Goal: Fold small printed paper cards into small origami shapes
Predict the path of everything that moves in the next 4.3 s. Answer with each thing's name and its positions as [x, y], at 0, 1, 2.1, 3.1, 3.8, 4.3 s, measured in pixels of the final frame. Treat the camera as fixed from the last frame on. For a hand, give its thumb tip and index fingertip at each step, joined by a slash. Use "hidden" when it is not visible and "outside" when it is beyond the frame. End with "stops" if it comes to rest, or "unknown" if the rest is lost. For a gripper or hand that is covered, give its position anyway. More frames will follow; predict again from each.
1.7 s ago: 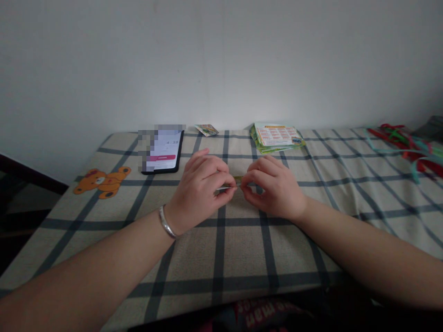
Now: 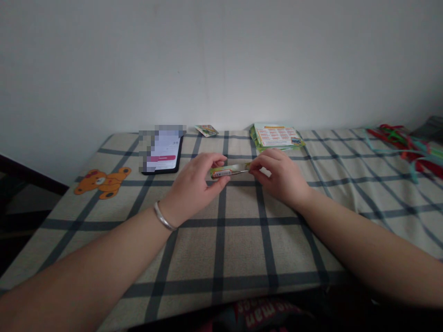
folded printed paper card: [232, 170] [240, 179] [241, 190] [231, 181] [236, 182] [235, 176]
left hand: [225, 177]/[227, 162] [229, 186]/[240, 168] [226, 184]/[232, 184] [218, 178]/[221, 179] [230, 185]/[229, 183] [224, 182]/[230, 180]
right hand: [253, 171]/[252, 172] [254, 171]/[247, 170] [256, 169]/[244, 165] [245, 185]/[246, 177] [247, 181]/[248, 178] [250, 177]/[247, 174]

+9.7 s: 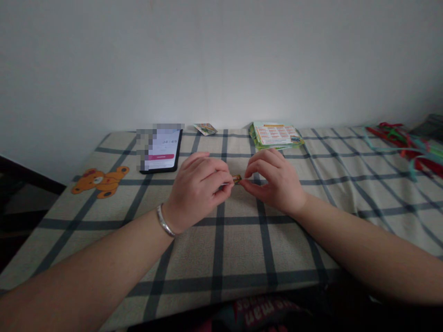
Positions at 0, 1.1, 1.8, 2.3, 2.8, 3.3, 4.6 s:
left hand: [228, 181]/[229, 185] [227, 179]/[228, 169] [225, 177]/[224, 177] [229, 179]/[226, 182] [229, 180]/[227, 182] [230, 179]/[230, 182] [234, 183]/[232, 188]
right hand: [243, 180]/[247, 178] [244, 178]/[244, 178] [245, 176]/[247, 177] [242, 180]/[243, 181] [242, 180]/[243, 181] [241, 180]/[244, 181] [242, 187]/[242, 187]

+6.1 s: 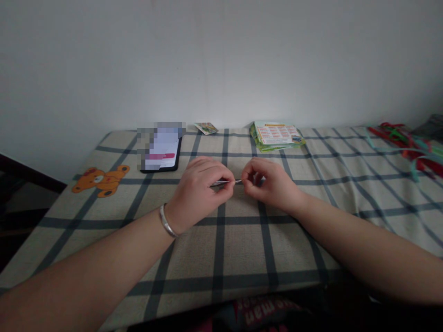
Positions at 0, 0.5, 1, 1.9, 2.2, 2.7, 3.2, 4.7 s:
folded printed paper card: [235, 182] [234, 177] [235, 178] [236, 175] [236, 173] [235, 173] [237, 175] [238, 176]
left hand: [231, 180]/[231, 186] [231, 179]/[230, 179] [228, 178]/[224, 180] [224, 174]/[230, 170] [225, 173]/[226, 174] [230, 177]/[228, 178] [232, 180]/[233, 179] [233, 180]/[232, 185]
right hand: [247, 184]/[246, 184] [251, 180]/[249, 179] [250, 181]/[247, 180] [255, 174]/[253, 176] [255, 175]/[251, 174] [249, 175]/[245, 170] [247, 175]/[247, 177] [244, 178]/[247, 181]

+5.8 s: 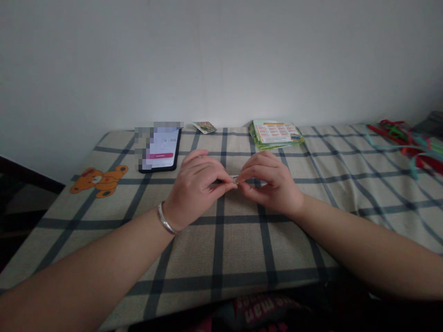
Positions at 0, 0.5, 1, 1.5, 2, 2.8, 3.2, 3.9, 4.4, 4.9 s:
folded printed paper card: [235, 179] [237, 175] [237, 176] [236, 173] [236, 180] [236, 180] [238, 180] [238, 175] [232, 176] [231, 168]
left hand: [237, 183]/[229, 184] [233, 181]/[235, 184] [229, 181]/[233, 183] [230, 183]/[231, 186] [229, 182]/[230, 186] [230, 183]/[230, 188] [229, 183]/[229, 189] [227, 180]/[227, 184] [230, 177]/[228, 167] [229, 176]/[229, 161]
right hand: [241, 183]/[239, 185] [242, 181]/[241, 184] [241, 180]/[241, 184] [238, 184]/[239, 185] [242, 183]/[240, 186] [241, 185]/[240, 186] [241, 183]/[242, 187] [244, 179]/[246, 180] [239, 188]/[241, 188] [241, 174]/[243, 173]

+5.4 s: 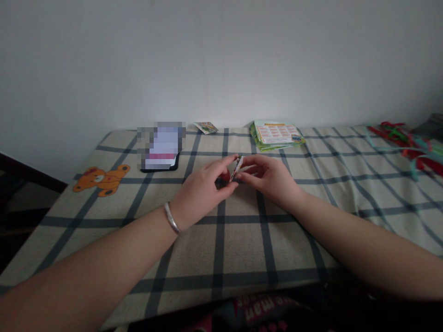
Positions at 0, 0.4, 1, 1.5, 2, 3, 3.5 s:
folded printed paper card: [235, 171] [236, 174] [236, 179] [236, 180] [237, 182] [235, 188] [237, 187]
left hand: [233, 183]/[237, 156] [239, 187]/[240, 161] [237, 186]/[237, 165] [238, 185]/[237, 166] [232, 180]/[238, 167] [230, 185]/[238, 180] [231, 187]/[236, 179]
right hand: [237, 177]/[236, 167] [235, 178]/[236, 171] [236, 179]/[242, 167] [237, 177]/[238, 171] [240, 178]/[237, 173] [245, 184]/[234, 178] [247, 183]/[239, 180]

